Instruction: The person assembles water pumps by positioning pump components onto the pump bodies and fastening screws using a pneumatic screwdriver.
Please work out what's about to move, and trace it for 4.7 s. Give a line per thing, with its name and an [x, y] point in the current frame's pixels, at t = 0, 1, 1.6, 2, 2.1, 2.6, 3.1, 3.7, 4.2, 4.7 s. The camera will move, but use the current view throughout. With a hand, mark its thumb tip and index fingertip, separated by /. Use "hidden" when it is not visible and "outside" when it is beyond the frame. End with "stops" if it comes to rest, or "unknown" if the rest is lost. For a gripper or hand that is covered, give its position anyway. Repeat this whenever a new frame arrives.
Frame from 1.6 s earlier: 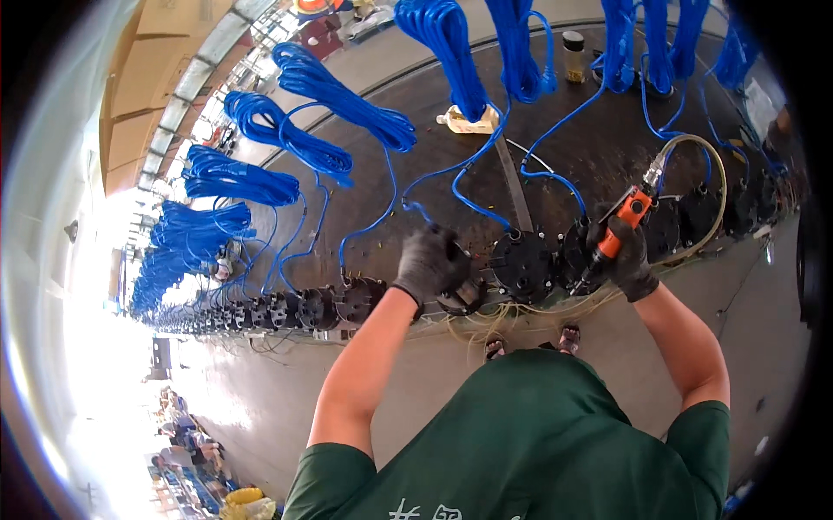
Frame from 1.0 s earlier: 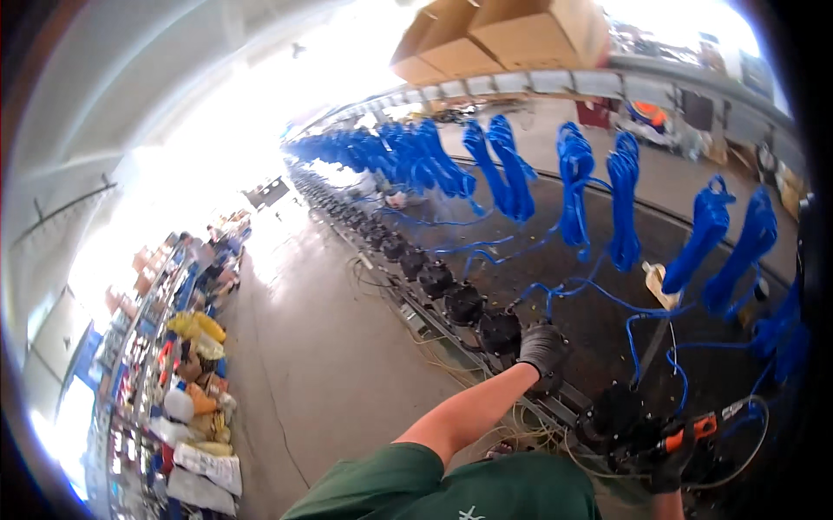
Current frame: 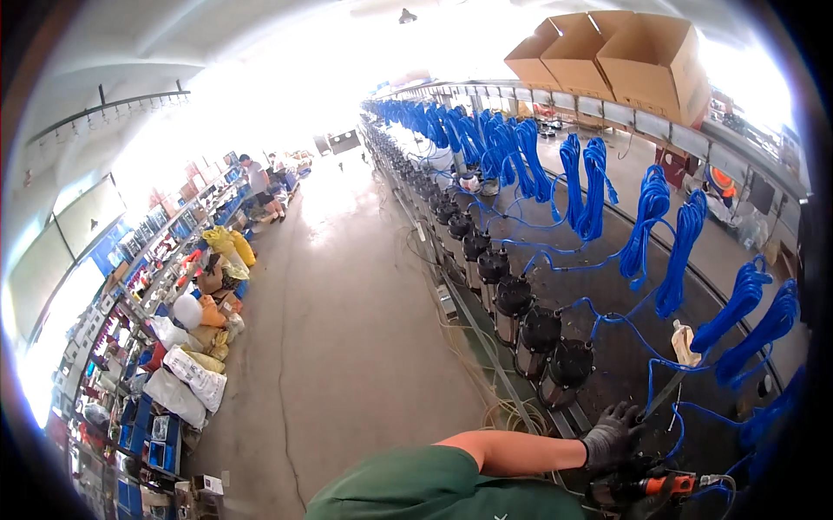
orange pneumatic screwdriver: [666, 485] [664, 492] [664, 491] [651, 466] [653, 464] [651, 453] [651, 465] [640, 451] [630, 451] [645, 456]
black-capped steel water pump with blue cable: [622, 471] [615, 434] [608, 428] [607, 432] [608, 433] [607, 434] [614, 425] [607, 422] [614, 421] [614, 426]
left hand: [628, 446]/[643, 419] [623, 441]/[639, 417] [562, 484]/[570, 486] [581, 492]/[587, 493] [585, 494]/[590, 494] [590, 500]/[593, 501] [554, 473]/[553, 474] [595, 419]/[601, 423] [605, 418]/[611, 429] [605, 414]/[614, 427]
right hand: [669, 455]/[658, 458] [667, 482]/[662, 479] [671, 485]/[669, 473] [642, 454]/[660, 446] [643, 449]/[661, 443] [632, 443]/[647, 437] [632, 448]/[634, 449] [620, 437]/[638, 434] [610, 444]/[630, 428] [625, 441]/[648, 435]

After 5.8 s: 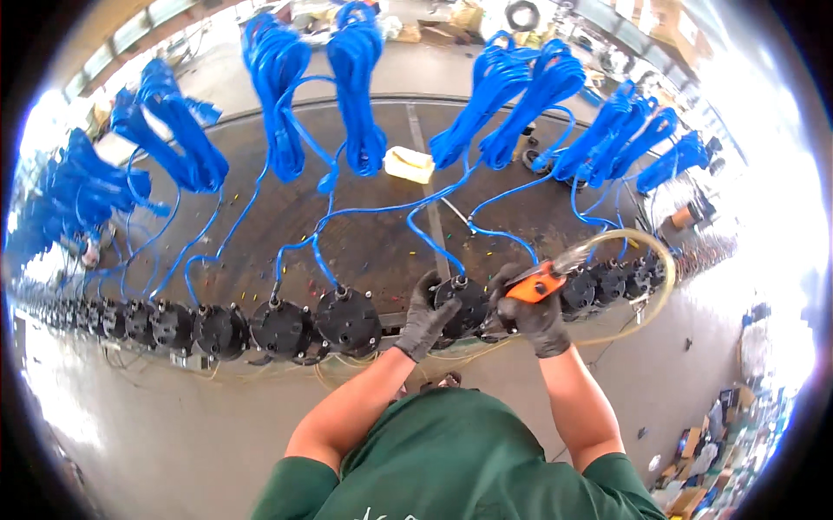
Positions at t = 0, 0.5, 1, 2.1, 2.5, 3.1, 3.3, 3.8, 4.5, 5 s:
orange pneumatic screwdriver: [535, 285] [469, 241] [451, 251] [460, 245] [465, 238] [467, 240] [467, 239] [471, 242] [468, 294] [467, 287]
black-capped steel water pump with blue cable: [459, 308] [449, 309] [445, 310] [447, 310] [443, 312] [448, 312] [450, 312] [454, 310] [443, 314] [444, 314]
left hand: [459, 303]/[440, 274] [459, 301]/[440, 270] [457, 300]/[442, 265] [455, 298]/[441, 264] [421, 333]/[417, 319] [420, 342]/[417, 331] [419, 339]/[415, 330] stops
right hand: [503, 301]/[503, 275] [436, 254]/[444, 235] [425, 276]/[428, 257] [431, 267]/[434, 250] [434, 263]/[438, 246] [436, 264]/[439, 251] [436, 264]/[439, 251] [441, 264]/[444, 244] [433, 320]/[435, 292] [428, 312]/[432, 294]

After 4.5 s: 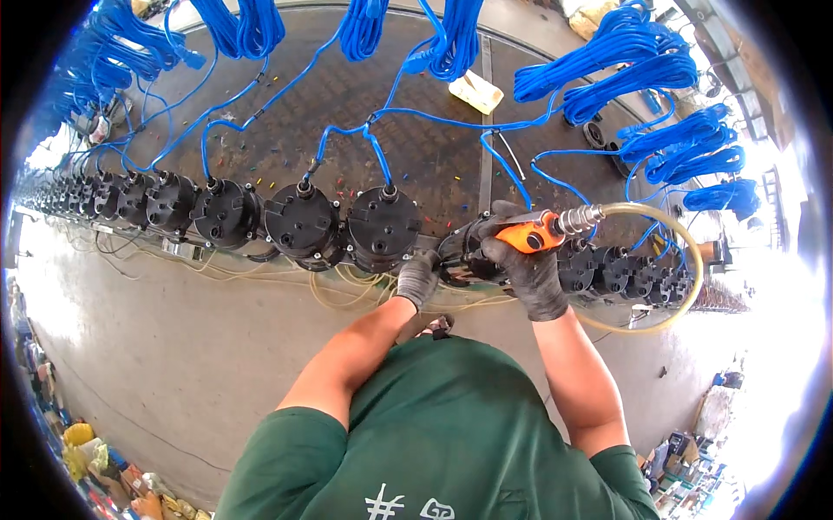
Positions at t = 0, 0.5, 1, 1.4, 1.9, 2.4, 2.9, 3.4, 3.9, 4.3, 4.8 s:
orange pneumatic screwdriver: [531, 234] [528, 227] [531, 227] [519, 228] [525, 224] [529, 217] [512, 197] [513, 179] [517, 182] [525, 195] [535, 204]
black-capped steel water pump with blue cable: [478, 251] [477, 251] [476, 252] [482, 256] [487, 260] [486, 262] [489, 276] stops
left hand: [436, 269]/[436, 259] [438, 266]/[436, 256] [438, 265]/[435, 255] [471, 279]/[458, 241] [496, 282]/[467, 238] [495, 282]/[464, 240] [515, 234]/[497, 181] [541, 208]/[519, 174] [530, 210]/[524, 174] [543, 221]/[538, 177] [547, 236]/[544, 188]
right hand: [486, 250]/[494, 222] [479, 241]/[487, 223] [480, 240]/[486, 227] [479, 247]/[483, 223] [481, 244]/[488, 226] [484, 239]/[486, 227] [513, 198]/[482, 181] [487, 176]/[460, 165] [497, 183]/[471, 175] [508, 188]/[483, 172] [516, 200]/[491, 182]

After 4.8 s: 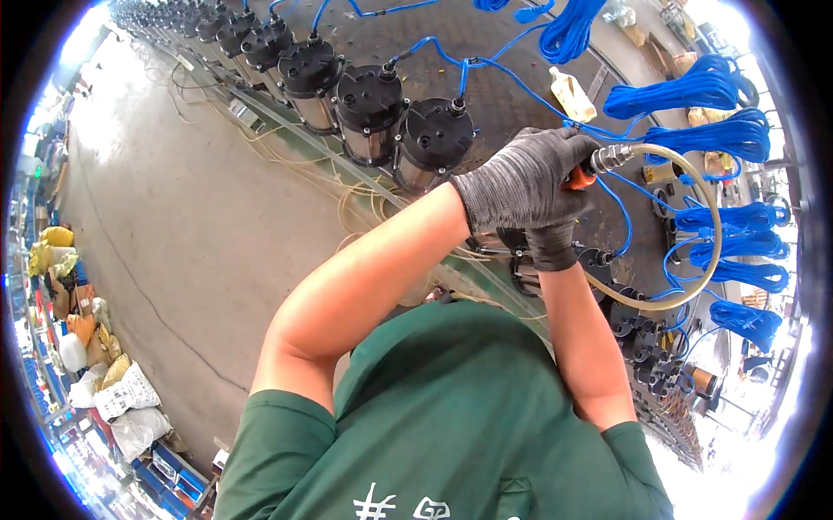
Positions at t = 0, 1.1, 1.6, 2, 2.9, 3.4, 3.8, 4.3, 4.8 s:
orange pneumatic screwdriver: [578, 175] [566, 193] [566, 189] [562, 188] [559, 171] [565, 171] [565, 171] [563, 171] [559, 170]
black-capped steel water pump with blue cable: [505, 234] [504, 232] [508, 234] [504, 234] [503, 232] [519, 226] stops
left hand: [578, 199]/[591, 154] [462, 222]/[465, 214] [464, 222]/[468, 215] [464, 221]/[468, 211] [477, 243]/[480, 207] [515, 258]/[502, 195] [510, 251]/[497, 195] stops
right hand: [563, 170]/[548, 148] [520, 192]/[533, 162] [525, 195]/[537, 159] [521, 194]/[530, 161] [514, 177]/[526, 156] [525, 177]/[534, 163] [523, 179]/[533, 163] stops

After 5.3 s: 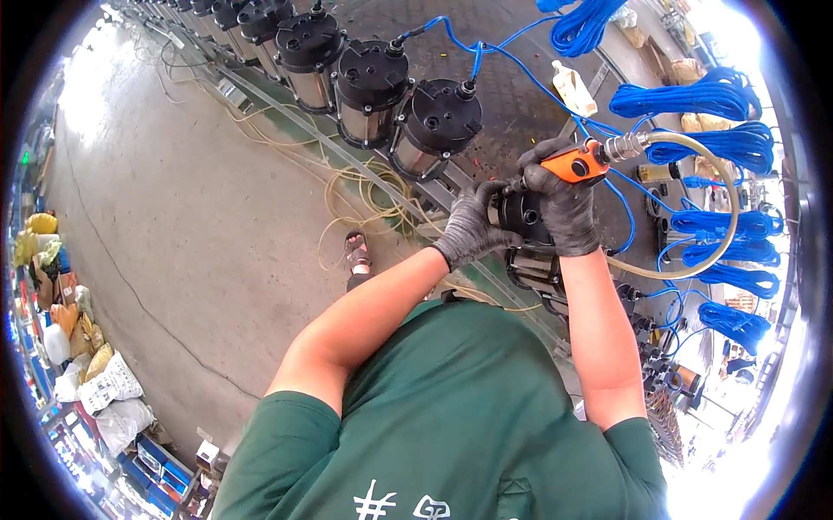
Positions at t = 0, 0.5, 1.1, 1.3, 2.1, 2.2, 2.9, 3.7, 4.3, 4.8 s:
orange pneumatic screwdriver: [573, 162] [574, 161] [574, 161] [571, 155] [578, 162] [577, 162] [641, 210] [579, 241] [576, 217] [664, 259]
black-capped steel water pump with blue cable: [518, 212] [518, 212] [518, 211] [519, 211] [520, 213] [519, 213] [525, 214] [518, 202] [513, 202] [538, 223]
left hand: [516, 245]/[502, 184] [516, 244]/[502, 184] [515, 245]/[499, 184] [516, 244]/[502, 185] [515, 245]/[501, 184] [515, 244]/[501, 183] [506, 248]/[496, 186] [504, 237]/[499, 176] [513, 238]/[501, 179] [555, 234]/[577, 199]
right hand: [530, 170]/[540, 155] [531, 170]/[540, 153] [530, 171]/[538, 153] [533, 165]/[540, 146] [536, 172]/[545, 150] [536, 171]/[544, 150] [621, 212]/[628, 171] [552, 258]/[550, 200] [534, 232]/[544, 203] [645, 252]/[649, 224]

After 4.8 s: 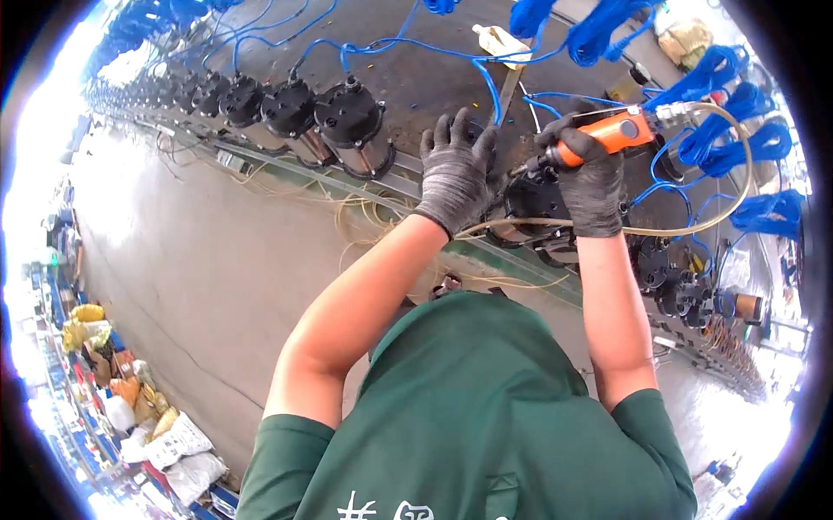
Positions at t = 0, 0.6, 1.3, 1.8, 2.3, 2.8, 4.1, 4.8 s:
orange pneumatic screwdriver: [601, 138] [590, 179] [587, 182] [569, 161] [577, 150] [566, 148] [487, 129] [471, 117]
black-capped steel water pump with blue cable: [469, 169] [430, 136] [434, 132] [448, 149] [478, 162] [437, 158] [432, 161] [426, 144]
left hand: [494, 173]/[495, 129] [429, 85]/[420, 53] [455, 84]/[450, 50] [477, 108]/[479, 101] [516, 157]/[536, 144] [457, 140]/[455, 130] [478, 214]/[484, 208] [419, 177]/[425, 161]
right hand: [568, 138]/[565, 111] [571, 178]/[565, 154] [570, 181]/[561, 155] [527, 169]/[533, 132] [540, 152]/[545, 125] [526, 150]/[533, 123] [450, 150]/[454, 113] [433, 145]/[439, 121]

